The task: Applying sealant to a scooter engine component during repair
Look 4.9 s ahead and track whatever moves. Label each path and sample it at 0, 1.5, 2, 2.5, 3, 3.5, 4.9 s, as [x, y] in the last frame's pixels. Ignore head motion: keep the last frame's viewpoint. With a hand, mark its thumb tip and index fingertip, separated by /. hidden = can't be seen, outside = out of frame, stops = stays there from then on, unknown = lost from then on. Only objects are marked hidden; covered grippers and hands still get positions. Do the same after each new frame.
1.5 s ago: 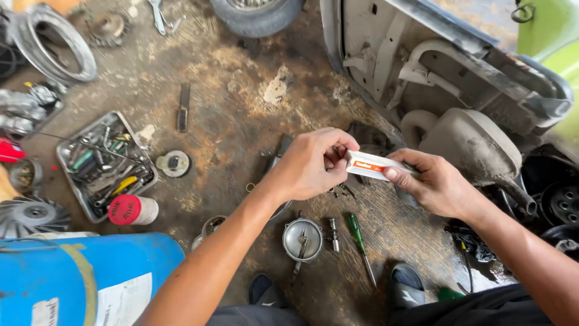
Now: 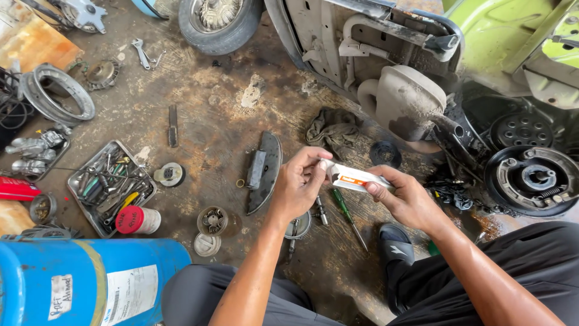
white and orange sealant carton: [357, 179] [357, 188] [371, 178] [381, 173] [355, 189] [333, 241] hidden
small white and red sealant tube: hidden hidden hidden hidden [317, 170] [294, 181] [270, 169]
small white tube cap: hidden hidden hidden hidden [301, 174] [285, 164] [271, 160]
left hand: [322, 166]/[329, 157] [320, 182]/[328, 177] [328, 183]/[334, 172] [343, 187]/[342, 180] [305, 176]/[302, 166] [292, 172]/[279, 164] [272, 172]/[271, 162]
right hand: [369, 188]/[362, 181] [358, 195]/[359, 174] [377, 180]/[381, 167] [394, 171]/[395, 156] [367, 197]/[371, 191] [342, 250]/[343, 238] [314, 233]/[324, 231]

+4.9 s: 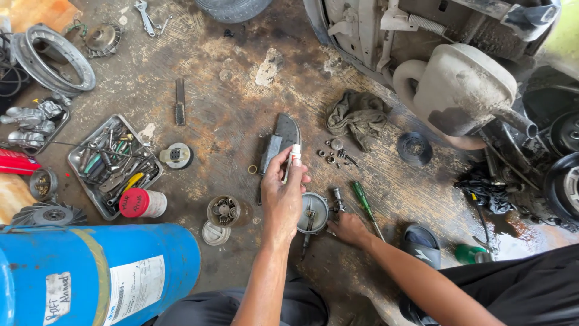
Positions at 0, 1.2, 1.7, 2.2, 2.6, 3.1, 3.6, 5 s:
small white and red sealant tube: [295, 159] [310, 139] [577, 150] [482, 196] [405, 180] [422, 197] [457, 211] outside
small white tube cap: [296, 149] [313, 121] outside [480, 180] [402, 168] [420, 182] [458, 196] outside
round silver clutch cover: [311, 213] [354, 183] outside outside [547, 196] outside outside hidden
green oil can with long spout: [470, 254] [470, 254] [470, 254] [470, 254] [474, 272] [510, 299] outside outside
left hand: [298, 163]/[295, 150] [315, 137]/[309, 123] outside [527, 211]/[497, 204] [431, 194]/[423, 188] [448, 211]/[442, 204] [483, 230]/[475, 222] outside
right hand: [329, 225]/[339, 223] [362, 181]/[368, 179] outside outside [484, 277]/[501, 288] [544, 296]/[550, 305] outside outside

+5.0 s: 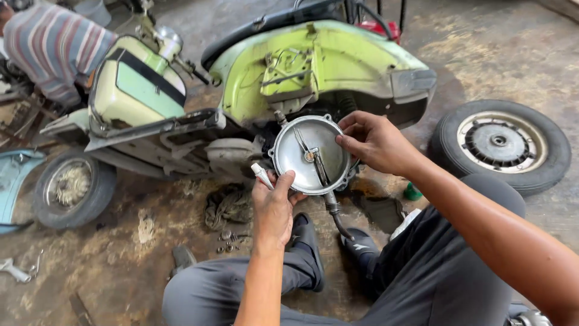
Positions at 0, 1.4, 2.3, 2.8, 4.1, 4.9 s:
small white and red sealant tube: [264, 177] [228, 192] [250, 173] [247, 195] [292, 176] [313, 176]
small white tube cap: [256, 168] [223, 183] [248, 161] [251, 185] [297, 166] [319, 168]
round silver clutch cover: [311, 155] [327, 238] [314, 202] [304, 210] [356, 149] [340, 167]
left hand: [294, 170]/[278, 178] [233, 185]/[239, 187] [248, 173]/[252, 165] [248, 197]/[253, 194] [289, 179]/[297, 176] [311, 178]/[317, 174]
right hand: [342, 140]/[340, 132] [339, 229]/[339, 225] [326, 185]/[325, 180] [316, 196]/[314, 190] [376, 139]/[377, 133] [361, 160]/[361, 154]

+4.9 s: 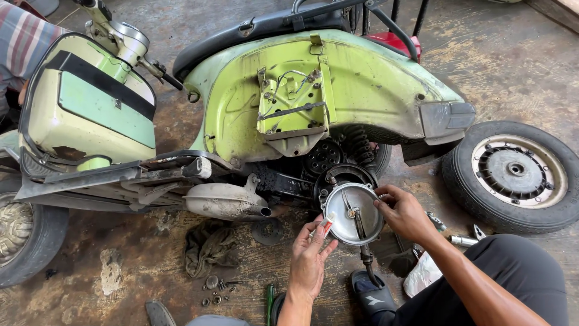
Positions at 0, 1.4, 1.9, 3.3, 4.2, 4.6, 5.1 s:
small white and red sealant tube: [323, 227] [309, 220] [318, 231] [326, 240] [321, 246] stops
small white tube cap: [330, 217] [313, 207] [329, 222] hidden hidden hidden hidden
round silver clutch cover: [354, 214] [348, 213] [330, 230] [343, 248] stops
left hand: [321, 231]/[327, 223] [303, 224]/[312, 221] [312, 237]/[320, 233] [322, 237]/[340, 239] [313, 233]/[333, 242] [312, 232]/[335, 241] [309, 232]/[330, 248]
right hand: [378, 204]/[376, 194] [374, 203]/[372, 193] [356, 217]/[352, 204] [336, 231]/[345, 236] [332, 234]/[340, 241] [333, 239]/[341, 237] [344, 244]/[337, 239]

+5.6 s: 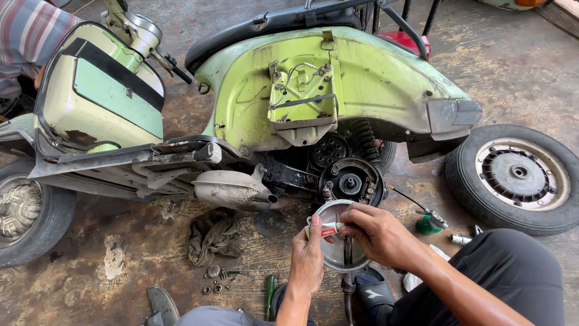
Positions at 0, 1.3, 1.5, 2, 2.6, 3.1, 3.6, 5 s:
small white and red sealant tube: [326, 231] [296, 234] [296, 230] [309, 231] [309, 223] [315, 218] [316, 218] [383, 203]
small white tube cap: [341, 226] [400, 183] [385, 196] [350, 213] [378, 143] [407, 112] [397, 112] [397, 112]
round silver clutch cover: [342, 236] [318, 238] [318, 234] [333, 234] [332, 226] [339, 220] [337, 217] [346, 220]
left hand: [312, 220]/[331, 240] [281, 228]/[303, 247] [280, 223]/[302, 241] [293, 225]/[313, 242] [290, 218]/[313, 237] [297, 214]/[318, 233] [296, 215]/[320, 231] [329, 232]/[310, 206]
right hand: [346, 231]/[343, 223] [399, 187]/[396, 178] [385, 202]/[381, 194] [350, 223]/[348, 212] [380, 150]/[378, 140] [408, 115]/[402, 108] [347, 222]/[351, 210] [377, 213]/[379, 201]

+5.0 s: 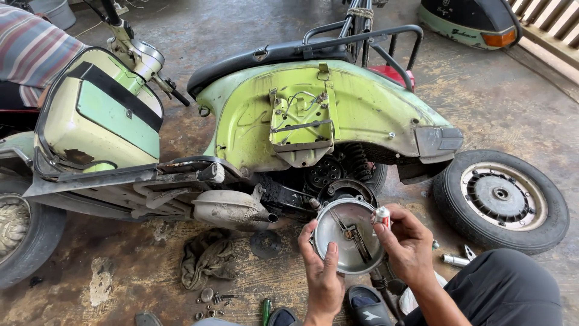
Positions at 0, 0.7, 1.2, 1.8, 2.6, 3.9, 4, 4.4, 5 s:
small white and red sealant tube: [384, 220] [376, 221] [369, 235] [361, 235] [360, 232] [370, 225] [372, 225] [376, 222] [380, 222]
round silver clutch cover: [349, 236] [346, 247] [348, 259] [341, 257] [341, 259] [345, 265] [345, 266] [343, 267] [339, 268]
left hand: [334, 248]/[314, 223] [301, 243]/[341, 222] [308, 249]/[346, 226] [316, 255]/[338, 222] [317, 257]/[340, 222] [314, 260]/[343, 226] [313, 259]/[344, 228] [311, 262]/[341, 232] [301, 262]/[330, 236]
right hand: [378, 230]/[380, 218] [373, 235]/[375, 217] [367, 248]/[359, 229] [367, 239]/[359, 230] [363, 237]/[355, 229] [371, 230]/[367, 219] [371, 229]/[369, 217] [377, 226]/[373, 215] [380, 228]/[377, 216]

